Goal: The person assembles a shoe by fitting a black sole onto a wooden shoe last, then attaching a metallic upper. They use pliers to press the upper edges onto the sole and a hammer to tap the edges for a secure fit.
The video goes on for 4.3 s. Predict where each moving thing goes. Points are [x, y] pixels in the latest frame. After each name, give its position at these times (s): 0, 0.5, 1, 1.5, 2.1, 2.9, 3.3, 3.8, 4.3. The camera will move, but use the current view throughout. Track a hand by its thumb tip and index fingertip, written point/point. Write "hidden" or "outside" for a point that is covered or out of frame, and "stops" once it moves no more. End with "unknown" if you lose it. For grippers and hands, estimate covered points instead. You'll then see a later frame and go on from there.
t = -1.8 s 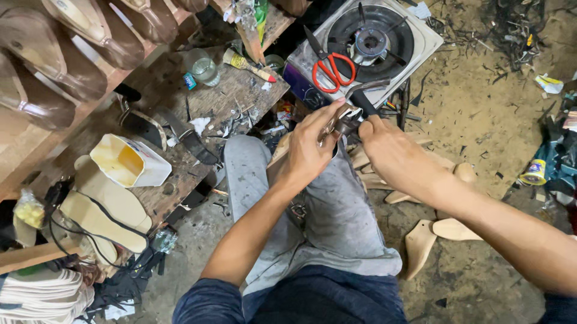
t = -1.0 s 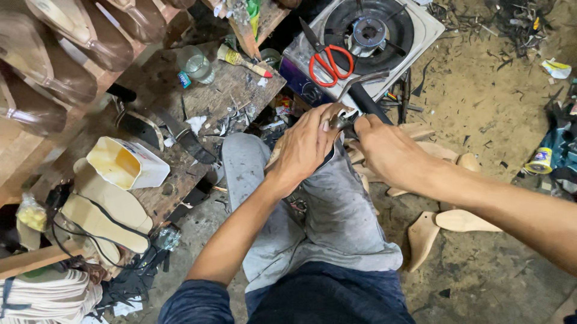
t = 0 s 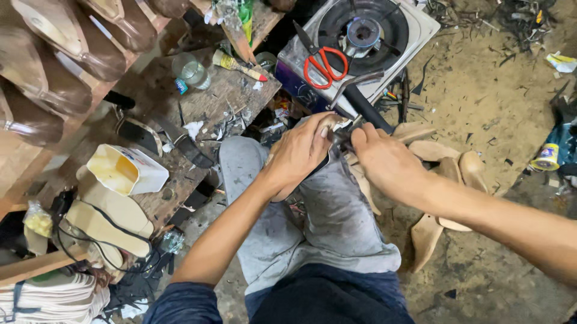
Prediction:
metallic bronze shoe on a wooden last: [308, 151] [307, 156] [307, 163] [307, 167] [306, 171] [301, 178] [309, 189] [312, 190] [310, 194]
black-handled pliers: [347, 138] [346, 148] [347, 152] [352, 156] [343, 192] [318, 267] stops
cobbler's hammer with black handle: [362, 103] [362, 103] [362, 103] [362, 103] [362, 103] [352, 127] [316, 165] [350, 175] [327, 160]
left hand: [327, 128]/[331, 110] [327, 132]/[335, 116] [326, 134]/[334, 119] [326, 142]/[335, 131] [331, 147]/[342, 126] [297, 146]/[305, 126] [311, 153]/[312, 125] [315, 157]/[311, 132] [311, 163]/[312, 133]
right hand: [367, 152]/[367, 142] [361, 156]/[362, 148] [343, 163]/[355, 150] [346, 169]/[346, 159] [332, 215]/[330, 200] [343, 141]/[351, 129] [317, 174]/[326, 164] [338, 182]/[334, 182] [330, 182]/[334, 167]

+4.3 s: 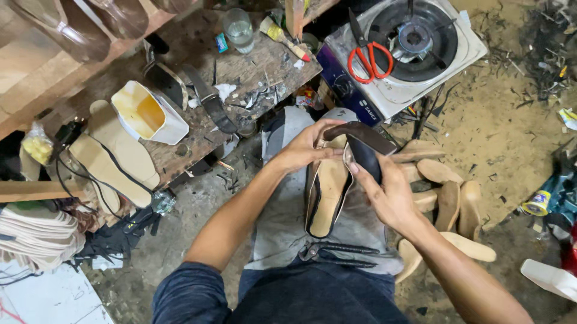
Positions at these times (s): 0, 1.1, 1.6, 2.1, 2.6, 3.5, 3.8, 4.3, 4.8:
metallic bronze shoe on a wooden last: [328, 184] [330, 189] [325, 192] [329, 188] [328, 188] [322, 190] [318, 170] [359, 171] [471, 42]
cobbler's hammer with black handle: [362, 153] [378, 178] [353, 158] [385, 162] [383, 165] [372, 201] [374, 271] [368, 255] [368, 255]
left hand: [338, 154]/[344, 125] [310, 111]/[347, 130] [314, 113]/[348, 129] [311, 116]/[346, 128] [311, 113]/[342, 130] [310, 133]/[331, 135] [317, 160]/[315, 138] [347, 127]/[351, 91] [313, 154]/[321, 142]
right hand: [355, 176]/[359, 164] [362, 183]/[364, 172] [354, 176]/[358, 172] [368, 173]/[367, 179] [376, 165]/[369, 170] [365, 216]/[368, 207] [386, 274]/[388, 258] [382, 187]/[351, 174] [480, 66]/[494, 40]

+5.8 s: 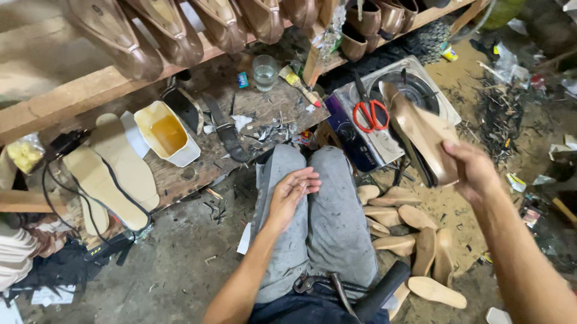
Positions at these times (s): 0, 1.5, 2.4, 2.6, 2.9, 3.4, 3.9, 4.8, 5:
metallic bronze shoe on a wooden last: [422, 137] [345, 193] [303, 179] [304, 180] [308, 163] [335, 165] [345, 176] [339, 178] [345, 180]
black-handled pliers: [317, 285] [390, 261] [364, 143] [313, 114] [325, 102] [379, 209] [389, 190] [381, 224] [402, 220]
left hand: [306, 182]/[313, 168] [347, 206]/[362, 180] [306, 186]/[278, 147] [309, 187]/[282, 152] [311, 167]/[285, 134] [324, 157]/[331, 136] [342, 180]/[345, 151] [331, 178]/[340, 154] [343, 185]/[353, 159]
right hand: [447, 143]/[439, 141] [385, 265]/[357, 247] [356, 147]/[364, 149] [308, 127]/[313, 117] [325, 117]/[328, 108] [374, 216]/[366, 218] [357, 194]/[368, 186] [372, 226]/[352, 217] [378, 221]/[359, 213]

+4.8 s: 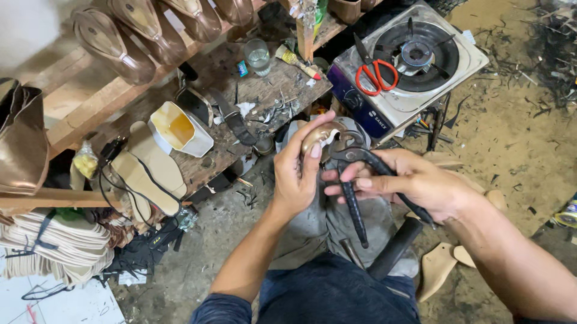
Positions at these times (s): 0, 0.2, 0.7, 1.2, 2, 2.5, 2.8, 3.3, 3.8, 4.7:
metallic bronze shoe on a wooden last: [325, 141] [329, 142] [332, 132] [325, 129] [315, 123] [316, 134] [321, 137] [333, 144] [320, 137] [318, 141]
black-handled pliers: [370, 180] [393, 174] [358, 147] [350, 144] [360, 144] [342, 125] [366, 163] [358, 164] [339, 155] [338, 159]
left hand: [316, 143]/[322, 117] [328, 147]/[334, 120] [327, 128]/[335, 105] [318, 124]/[325, 101] [308, 124]/[311, 76] [315, 137]/[308, 90] [310, 138]/[303, 89] [325, 151]/[310, 99] [315, 137]/[309, 85] [309, 147]/[306, 93]
right hand: [364, 185]/[346, 180] [371, 179]/[354, 175] [340, 150]/[348, 140] [342, 153]/[357, 141] [371, 166]/[366, 156] [330, 132]/[336, 113] [358, 183]/[358, 173] [370, 186]/[366, 168] [354, 167]/[354, 156] [341, 172]/[351, 155]

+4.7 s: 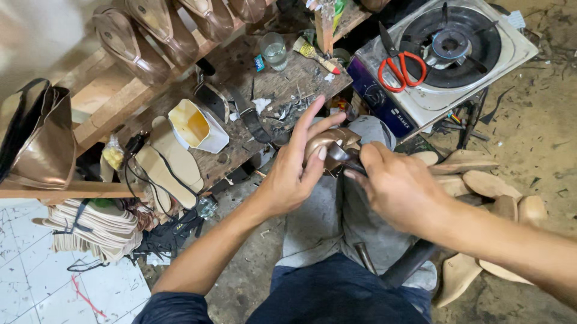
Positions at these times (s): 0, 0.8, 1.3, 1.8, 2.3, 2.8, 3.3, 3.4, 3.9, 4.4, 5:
metallic bronze shoe on a wooden last: [332, 146] [326, 151] [323, 155] [329, 157] [327, 160] [324, 159] [324, 159] [321, 160] [316, 162] [317, 154] [346, 185]
black-handled pliers: [354, 162] [342, 168] [337, 176] [357, 221] [338, 192] [339, 196] [337, 194] [331, 199] [321, 203] [314, 262] [331, 260]
cobbler's hammer with black handle: [405, 264] [405, 264] [405, 264] [405, 264] [405, 264] [405, 264] [405, 264] [405, 264] [405, 264] [405, 264] [407, 284]
left hand: [322, 151]/[320, 94] [315, 158]/[313, 105] [315, 160]/[311, 114] [313, 170]/[314, 123] [314, 173]/[311, 127] [309, 180]/[311, 136] [306, 183]/[308, 144] [307, 187]/[306, 145] [300, 189]/[304, 152] [300, 174]/[305, 134] [336, 115]/[361, 136]
right hand: [358, 176]/[369, 159] [358, 182]/[356, 170] [347, 190]/[349, 179] [341, 208]/[321, 214] [333, 203]/[344, 189] [331, 209]/[336, 196] [332, 209]/[337, 199] [321, 212]/[325, 200] [313, 217]/[318, 208] [319, 276]/[316, 256] [435, 287]/[417, 265]

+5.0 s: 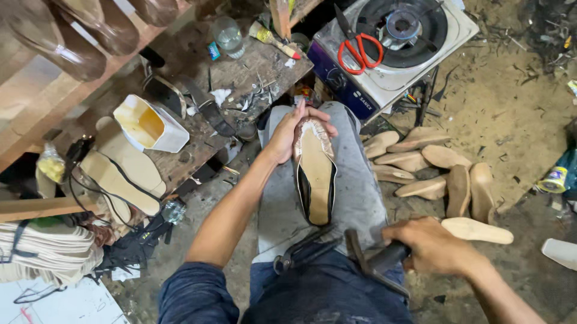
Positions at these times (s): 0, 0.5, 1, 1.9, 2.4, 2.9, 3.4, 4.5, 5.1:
metallic bronze shoe on a wooden last: [315, 171] [317, 175] [319, 177] [320, 187] [323, 182] [320, 179] [313, 170] [350, 168] [309, 174]
black-handled pliers: [307, 250] [307, 250] [307, 250] [307, 250] [307, 250] [307, 250] [307, 250] [307, 250] [294, 256]
cobbler's hammer with black handle: [380, 259] [352, 157] [386, 183] [330, 152] [346, 151] [356, 171] [372, 246] stops
left hand: [298, 101]/[325, 120] [296, 106]/[326, 129] [297, 115]/[325, 134] [300, 116]/[332, 133] [301, 117]/[322, 129] [296, 112]/[324, 126] [308, 148]/[303, 126] [314, 176]/[322, 191] [318, 166]/[306, 123]
right hand: [405, 258]/[387, 239] [342, 173]/[355, 167] [355, 186]/[358, 180] [334, 171]/[336, 161] [347, 175]/[352, 161] [351, 187]/[358, 187] [393, 199]/[397, 188] [350, 198]/[388, 152] [300, 251]/[299, 232]

